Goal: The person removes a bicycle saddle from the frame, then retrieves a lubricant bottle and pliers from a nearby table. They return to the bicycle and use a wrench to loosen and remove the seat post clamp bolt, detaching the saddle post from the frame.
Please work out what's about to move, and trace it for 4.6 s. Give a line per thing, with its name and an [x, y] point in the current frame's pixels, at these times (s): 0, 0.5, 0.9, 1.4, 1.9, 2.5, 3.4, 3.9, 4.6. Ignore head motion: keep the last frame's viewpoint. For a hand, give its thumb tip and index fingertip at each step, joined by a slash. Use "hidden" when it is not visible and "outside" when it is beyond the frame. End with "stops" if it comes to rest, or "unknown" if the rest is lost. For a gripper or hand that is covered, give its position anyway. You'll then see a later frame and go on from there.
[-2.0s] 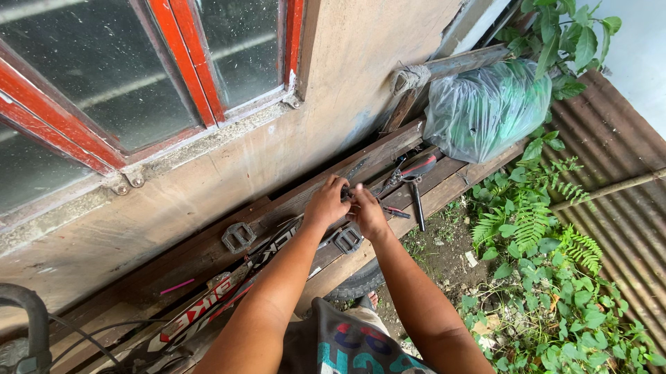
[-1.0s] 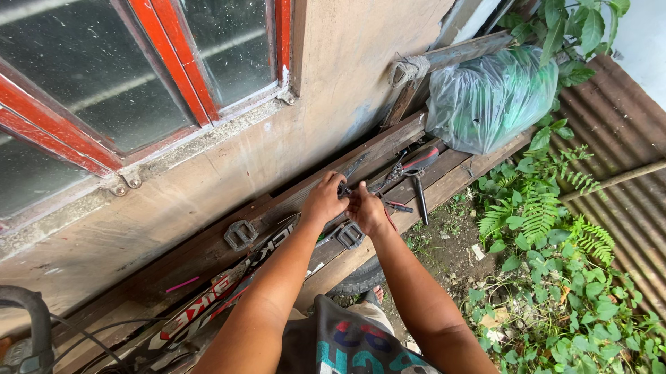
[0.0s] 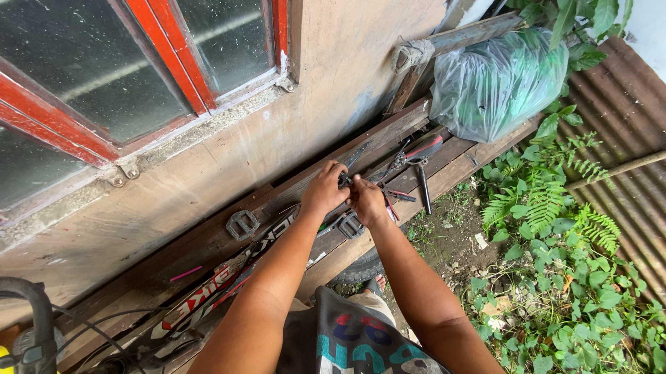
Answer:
right hand: [357, 174]/[350, 181] [357, 175]/[352, 181] [360, 176]/[354, 179] [356, 178]/[352, 178] [351, 182]/[354, 178] [355, 179]/[355, 176] [346, 178]/[350, 173] [348, 185]/[351, 180] [348, 184]/[351, 179]

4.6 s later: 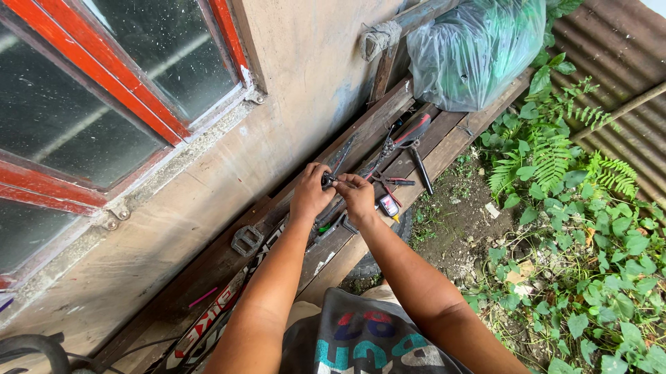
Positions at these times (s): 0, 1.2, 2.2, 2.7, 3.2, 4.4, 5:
quick-release clamp bolt with black lever: [328, 181] [329, 180] [329, 180] [329, 180] [328, 180] [306, 173] [292, 164]
left hand: [334, 187]/[328, 172] [333, 188]/[327, 171] [332, 188]/[328, 171] [333, 190]/[328, 172] [333, 189]/[328, 171] [309, 173]/[312, 169] [289, 155]/[292, 162]
right hand: [336, 182]/[338, 176] [336, 181]/[339, 176] [333, 183]/[337, 178] [337, 175]/[337, 178] [341, 176]/[342, 173] [390, 243]/[391, 237] [399, 246]/[400, 242]

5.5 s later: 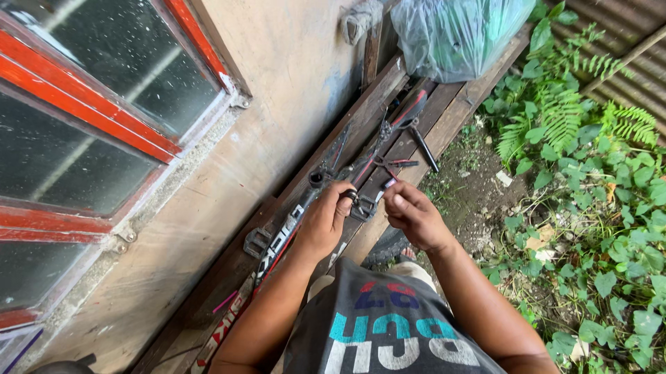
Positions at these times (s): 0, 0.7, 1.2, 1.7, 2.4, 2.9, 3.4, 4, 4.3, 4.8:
quick-release clamp bolt with black lever: [350, 195] [419, 185] [445, 180] [460, 179] [465, 178] [481, 178] [476, 177] [463, 178] [463, 185] [481, 186]
small black clamp nut: hidden [433, 185] hidden hidden [483, 174] [489, 175] [486, 172] [495, 161] [546, 148] [526, 167]
left hand: [350, 196]/[349, 188] [419, 188]/[414, 178] [452, 183]/[441, 178] [465, 182]/[458, 180] [460, 184]/[456, 177] [488, 185]/[475, 176] [479, 183]/[473, 184] [462, 185]/[456, 190] [458, 193]/[456, 198] [478, 196]/[472, 198]
right hand: [395, 199]/[389, 198] [424, 196]/[427, 179] [461, 189]/[464, 181] [479, 191]/[470, 161] [485, 185]/[483, 165] [489, 186]/[486, 167] [488, 182]/[486, 162] [495, 168]/[491, 153] [558, 153]/[543, 144] [537, 176]/[520, 163]

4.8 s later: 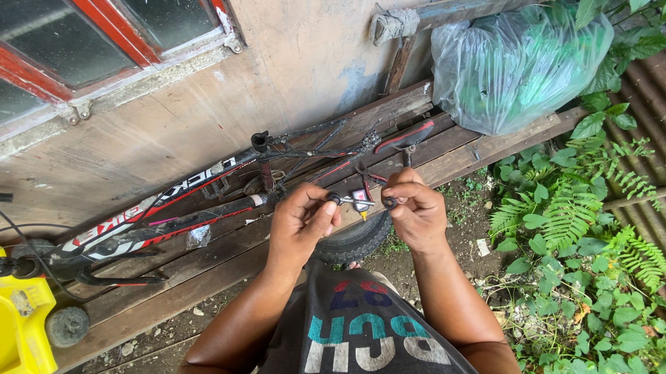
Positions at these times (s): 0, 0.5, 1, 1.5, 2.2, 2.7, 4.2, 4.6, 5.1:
quick-release clamp bolt with black lever: [343, 199] [351, 200] [362, 211] [355, 204] [296, 198] [277, 211] [330, 176] [339, 174] [332, 177]
small black clamp nut: [390, 202] [374, 200] [377, 206] hidden hidden [311, 185] [353, 177] [357, 176] [349, 174]
left hand: [332, 205]/[332, 207] [343, 207]/[342, 208] [356, 214]/[360, 218] [347, 202]/[356, 204] [290, 190]/[300, 192] [270, 202]/[283, 199] [320, 173]/[327, 170] [329, 174]/[331, 169] [321, 178]/[322, 174]
right hand: [394, 214]/[388, 195] [369, 212]/[379, 190] [376, 219]/[377, 200] [356, 214]/[358, 185] [340, 198]/[340, 182] [308, 191]/[305, 178] [357, 181]/[355, 172] [361, 184]/[360, 173] [353, 182]/[353, 171]

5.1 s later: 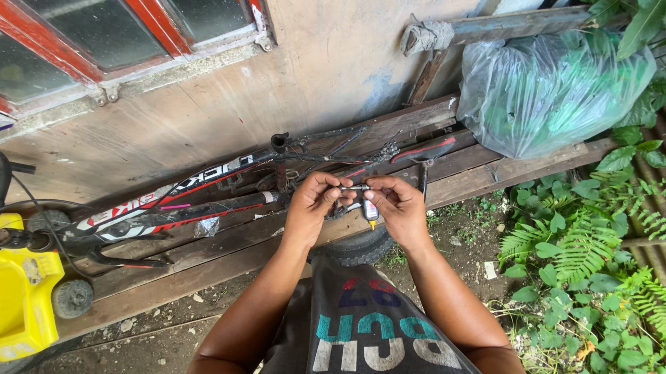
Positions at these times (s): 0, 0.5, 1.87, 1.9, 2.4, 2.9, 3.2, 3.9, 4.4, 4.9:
quick-release clamp bolt with black lever: [348, 188] [358, 193] [291, 216] [288, 218] [196, 240] [165, 226] [129, 261] [109, 274] outside outside
small black clamp nut: [365, 187] [375, 194] [305, 206] [300, 206] [223, 219] [167, 236] [131, 247] [109, 259] outside outside
left hand: [337, 188]/[338, 184] [351, 195]/[350, 190] [286, 222]/[287, 215] [284, 224]/[285, 218] [179, 258]/[168, 250] outside outside outside outside outside
right hand: [368, 195]/[370, 184] [384, 177]/[374, 203] [307, 208]/[304, 201] [301, 207]/[299, 203] [224, 213]/[239, 229] [164, 211]/[171, 224] [124, 241]/[137, 253] [103, 253]/[112, 262] outside outside

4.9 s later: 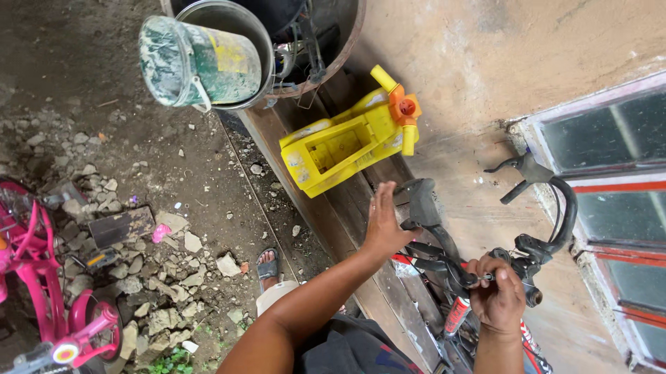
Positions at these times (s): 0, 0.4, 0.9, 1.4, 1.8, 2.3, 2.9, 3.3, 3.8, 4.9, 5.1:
quick-release clamp bolt with black lever: [475, 279] [474, 282] [474, 279] [474, 282] [473, 278] [474, 275] [473, 270] [469, 271] [460, 270] [543, 333] [542, 325]
small black clamp nut: [488, 276] [485, 278] [486, 277] [486, 280] [485, 276] [487, 273] [487, 270] [484, 271] [472, 269] [553, 343] [552, 337]
left hand: [417, 226]/[395, 189] [420, 227]/[406, 200] [416, 228]/[403, 200] [415, 231]/[404, 210] [416, 229]/[401, 204] [416, 229]/[398, 192] [417, 227]/[400, 194] [411, 232]/[391, 179] [395, 240]/[374, 221] [547, 302]/[543, 276] [575, 223]/[555, 199]
right hand: [505, 270]/[486, 279] [500, 271]/[483, 280] [500, 271]/[482, 278] [501, 274]/[483, 280] [501, 270]/[484, 275] [500, 267]/[483, 275] [501, 263]/[486, 272] [496, 265]/[486, 277] [482, 260]/[474, 265] [563, 341]/[554, 344] [562, 337]/[553, 341]

